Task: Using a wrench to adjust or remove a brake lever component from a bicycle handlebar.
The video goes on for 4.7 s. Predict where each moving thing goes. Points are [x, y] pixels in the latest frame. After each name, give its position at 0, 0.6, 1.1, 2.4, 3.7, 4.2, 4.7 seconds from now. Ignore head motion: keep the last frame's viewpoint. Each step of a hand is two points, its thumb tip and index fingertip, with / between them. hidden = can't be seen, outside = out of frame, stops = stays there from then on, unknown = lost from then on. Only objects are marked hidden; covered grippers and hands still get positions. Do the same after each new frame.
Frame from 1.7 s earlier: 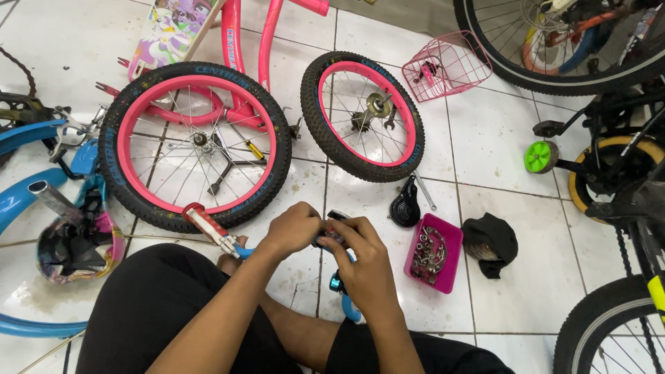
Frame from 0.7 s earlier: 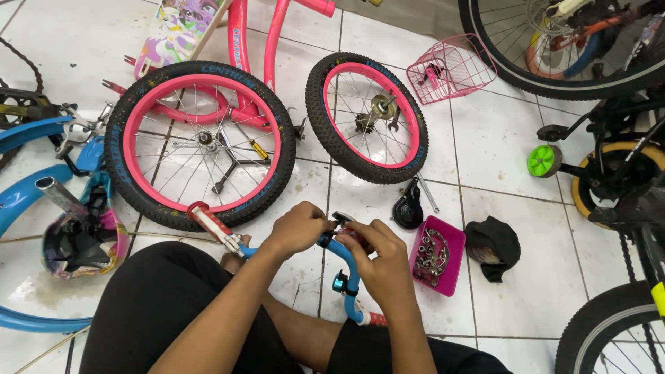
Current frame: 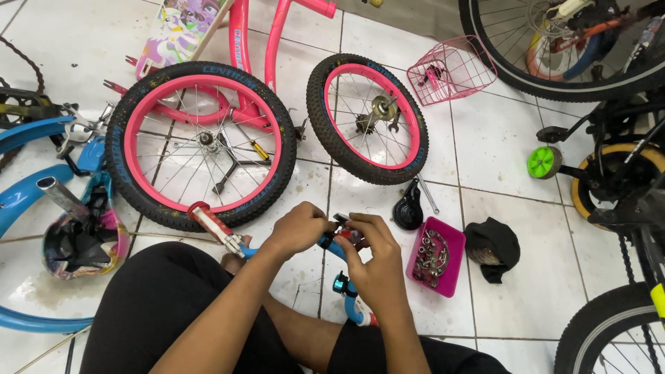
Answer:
right hand: [338, 238]/[343, 225] [331, 243]/[333, 226] [330, 242]/[332, 231] [338, 252]/[332, 233] [339, 243]/[337, 225] [343, 234]/[341, 209] [338, 236]/[339, 224]

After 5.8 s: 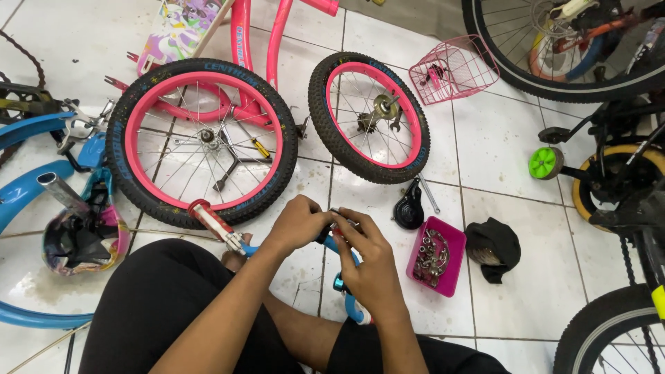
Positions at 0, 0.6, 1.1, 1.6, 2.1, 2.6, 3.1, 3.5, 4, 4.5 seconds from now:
short red-handled screwdriver: [337, 230] [339, 228] [335, 226] [336, 233] [380, 221] [385, 256] [371, 235] [384, 240] [374, 236] [357, 233]
left hand: [331, 217]/[308, 224] [330, 219]/[307, 223] [334, 217]/[308, 224] [332, 219]/[317, 234] [338, 222]/[332, 227] [333, 227]/[332, 224] [333, 226]/[333, 224] [324, 246]/[332, 227] [329, 245]/[331, 230] [330, 244]/[327, 234]
right hand: [337, 236]/[330, 214] [334, 234]/[337, 211] [338, 238]/[333, 216] [321, 242]/[334, 231] [393, 216]/[397, 211] [379, 228]/[368, 228] [360, 241]/[369, 220] [397, 219]/[391, 203] [369, 232]/[375, 220] [348, 238]/[362, 224]

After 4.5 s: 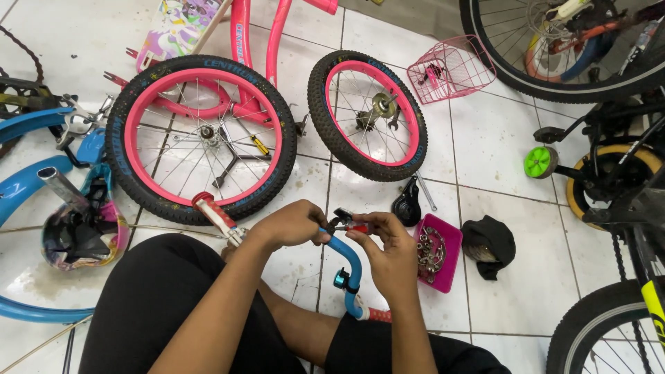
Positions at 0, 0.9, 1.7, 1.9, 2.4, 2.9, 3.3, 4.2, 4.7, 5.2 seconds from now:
short red-handled screwdriver: [355, 229] hidden hidden hidden hidden hidden hidden hidden [341, 235] [336, 238]
right hand: [347, 233]/[360, 220] [340, 242]/[327, 224] [332, 234]/[342, 237] [345, 239]/[337, 227] [347, 248]/[328, 228] [336, 243]/[349, 242] [333, 240]/[338, 235] [331, 235]/[343, 236] [346, 245]/[339, 224] [340, 246]/[340, 232]

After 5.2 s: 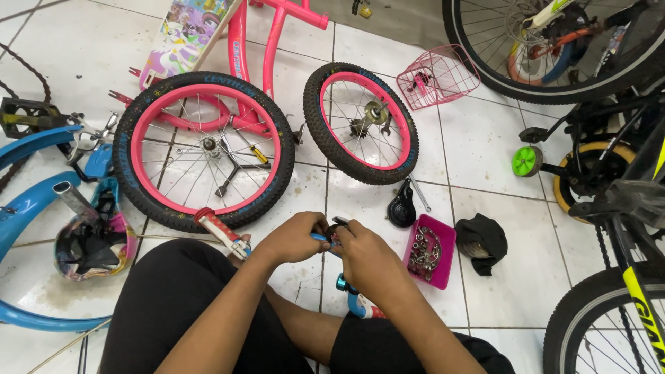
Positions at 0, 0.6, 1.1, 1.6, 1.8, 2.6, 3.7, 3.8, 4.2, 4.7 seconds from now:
left hand: [331, 245]/[326, 237] [336, 249]/[330, 226] [334, 248]/[329, 227] [337, 249]/[331, 228] [329, 244]/[329, 230] [327, 256]/[327, 231] [325, 253]/[331, 228] [326, 253]/[332, 228] [333, 251]/[337, 227] [335, 254]/[338, 229]
right hand: [338, 246]/[339, 233] [335, 250]/[339, 234] [333, 246]/[344, 239] [336, 243]/[342, 229] [337, 249]/[327, 232] [334, 250]/[330, 233] [339, 249]/[347, 245] [331, 247]/[346, 249] [346, 251]/[345, 246] [339, 250]/[348, 235]

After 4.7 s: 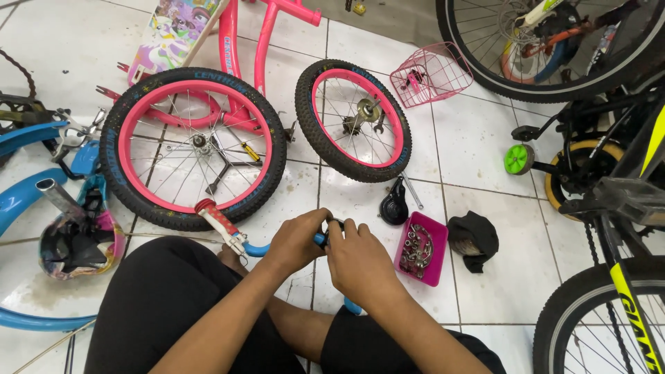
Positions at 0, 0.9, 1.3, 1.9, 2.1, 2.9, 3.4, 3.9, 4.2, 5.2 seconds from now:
right hand: [330, 248]/[338, 233] [341, 255]/[334, 241] [324, 245]/[338, 249] [328, 238]/[341, 256] [335, 256]/[341, 227] [341, 254]/[348, 246] [342, 251]/[351, 250] [335, 235]/[343, 252] [334, 245]/[347, 239] [331, 229]/[338, 250]

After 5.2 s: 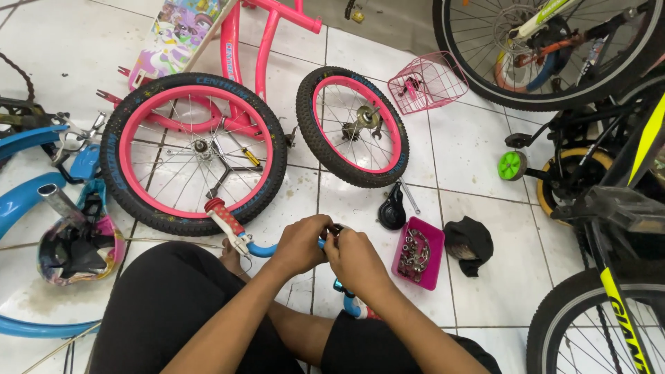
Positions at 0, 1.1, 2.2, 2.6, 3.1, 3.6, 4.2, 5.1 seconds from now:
blue handlebar with red grips: [319, 243] [325, 242] [322, 226] [322, 225] [313, 230] [312, 230] [312, 231] [307, 233]
short red-handled screwdriver: [336, 240] [362, 238] [360, 238] [361, 237] [352, 240] [350, 238] [325, 234] hidden
left hand: [323, 255]/[331, 235] [321, 251]/[329, 223] [337, 213]/[326, 206] [321, 213]/[322, 208] [310, 215]/[311, 225] [311, 211]/[310, 217] [314, 212]/[309, 219] [308, 216]/[310, 221]
right hand: [332, 234]/[338, 254] [345, 236]/[352, 241] [336, 234]/[351, 245] [334, 231]/[349, 244] [324, 235]/[339, 248] [342, 240]/[344, 237] [319, 237]/[324, 228] [312, 242]/[318, 228]

